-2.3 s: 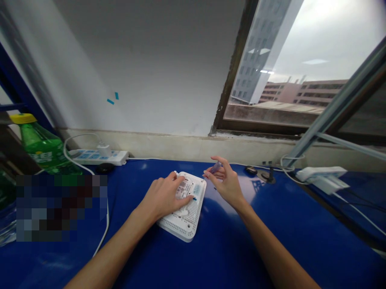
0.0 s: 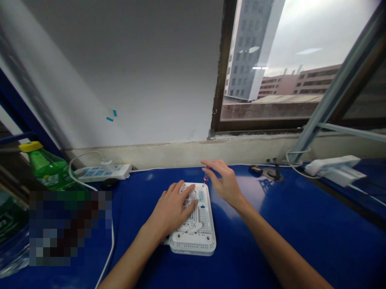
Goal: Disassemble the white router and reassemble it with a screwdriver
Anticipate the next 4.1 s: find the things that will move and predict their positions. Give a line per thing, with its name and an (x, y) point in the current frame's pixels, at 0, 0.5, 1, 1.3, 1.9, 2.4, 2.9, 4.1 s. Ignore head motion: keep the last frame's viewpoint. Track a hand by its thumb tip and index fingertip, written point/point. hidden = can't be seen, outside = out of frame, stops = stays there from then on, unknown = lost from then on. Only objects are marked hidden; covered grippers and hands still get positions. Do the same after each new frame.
right hand: (206, 168)/(200, 163) (204, 170)/(200, 165) (203, 171)/(200, 166) (208, 169)/(200, 164) (198, 172)/(195, 167) (197, 171)/(195, 166) (200, 169)/(198, 164) (202, 171)/(200, 166)

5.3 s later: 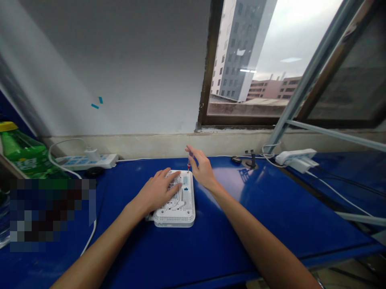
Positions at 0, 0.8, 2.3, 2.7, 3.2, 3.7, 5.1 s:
small purple screwdriver: (189, 161) (188, 161) (189, 161) (188, 161) (191, 160) (206, 162) (193, 166)
left hand: (181, 184)/(180, 173) (181, 184)/(180, 172) (182, 184)/(180, 173) (181, 185)/(180, 173) (181, 184)/(180, 172) (174, 175)/(172, 169) unknown
right hand: (189, 156)/(184, 147) (188, 156)/(184, 149) (184, 160)/(183, 153) (185, 165)/(183, 155) (186, 163)/(187, 151) (201, 163)/(202, 153) (187, 169)/(189, 155)

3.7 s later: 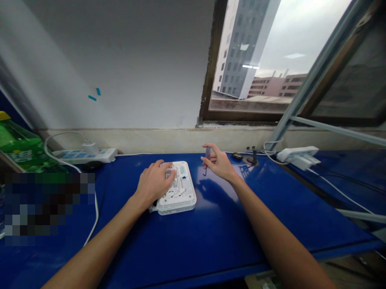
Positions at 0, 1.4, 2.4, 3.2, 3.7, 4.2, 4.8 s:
white router: (175, 187) hidden (173, 179) stops
small purple screwdriver: (207, 157) (194, 161) (187, 171) stops
right hand: (202, 159)/(203, 148) (188, 164)/(190, 150) (184, 166)/(179, 160) (187, 163)/(178, 158) (185, 165)/(179, 162) (184, 166)/(180, 162) (186, 165)/(178, 158)

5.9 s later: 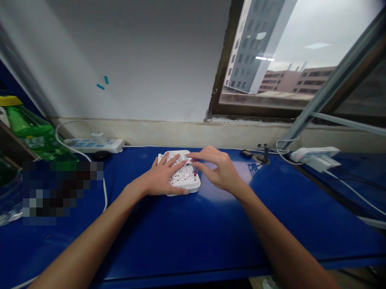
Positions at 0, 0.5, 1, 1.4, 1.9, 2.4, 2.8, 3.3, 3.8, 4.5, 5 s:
right hand: (194, 162)/(187, 156) (193, 164)/(188, 159) (196, 162)/(190, 152) (195, 163)/(190, 152) (194, 164)/(190, 149) (194, 165)/(188, 151) (192, 165)/(189, 152) (193, 165)/(191, 153) (197, 159)/(190, 149) stops

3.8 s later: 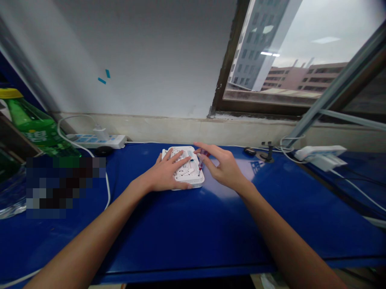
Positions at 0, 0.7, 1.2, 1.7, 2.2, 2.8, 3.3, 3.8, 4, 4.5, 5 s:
small purple screwdriver: (201, 161) (201, 159) (201, 162) (202, 162) (201, 160) (203, 165) (202, 169) (198, 170) (199, 167) (199, 169) (199, 170)
right hand: (201, 156)/(194, 145) (196, 163)/(192, 149) (201, 161)/(192, 146) (198, 158)/(193, 148) (198, 159)/(193, 146) (208, 165)/(204, 167) (206, 169)/(206, 166) (208, 170)/(203, 176) (203, 169)/(202, 172) (205, 174)/(202, 178) (204, 178)/(198, 177)

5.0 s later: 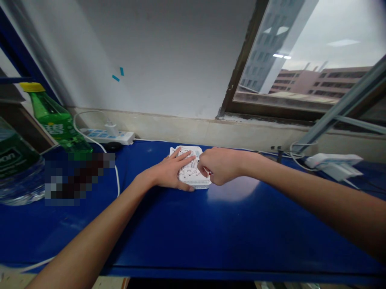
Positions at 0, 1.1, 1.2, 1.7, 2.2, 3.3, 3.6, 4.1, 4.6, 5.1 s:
small purple screwdriver: (207, 171) (212, 165) stops
right hand: (212, 179)/(207, 177) (212, 163)/(208, 156) (213, 162)/(207, 151) (209, 162)/(206, 160) (215, 165)/(205, 157) (210, 165)/(203, 158) (206, 164)/(205, 157) (209, 166)/(203, 156) (209, 165)/(204, 150) (210, 165)/(206, 154)

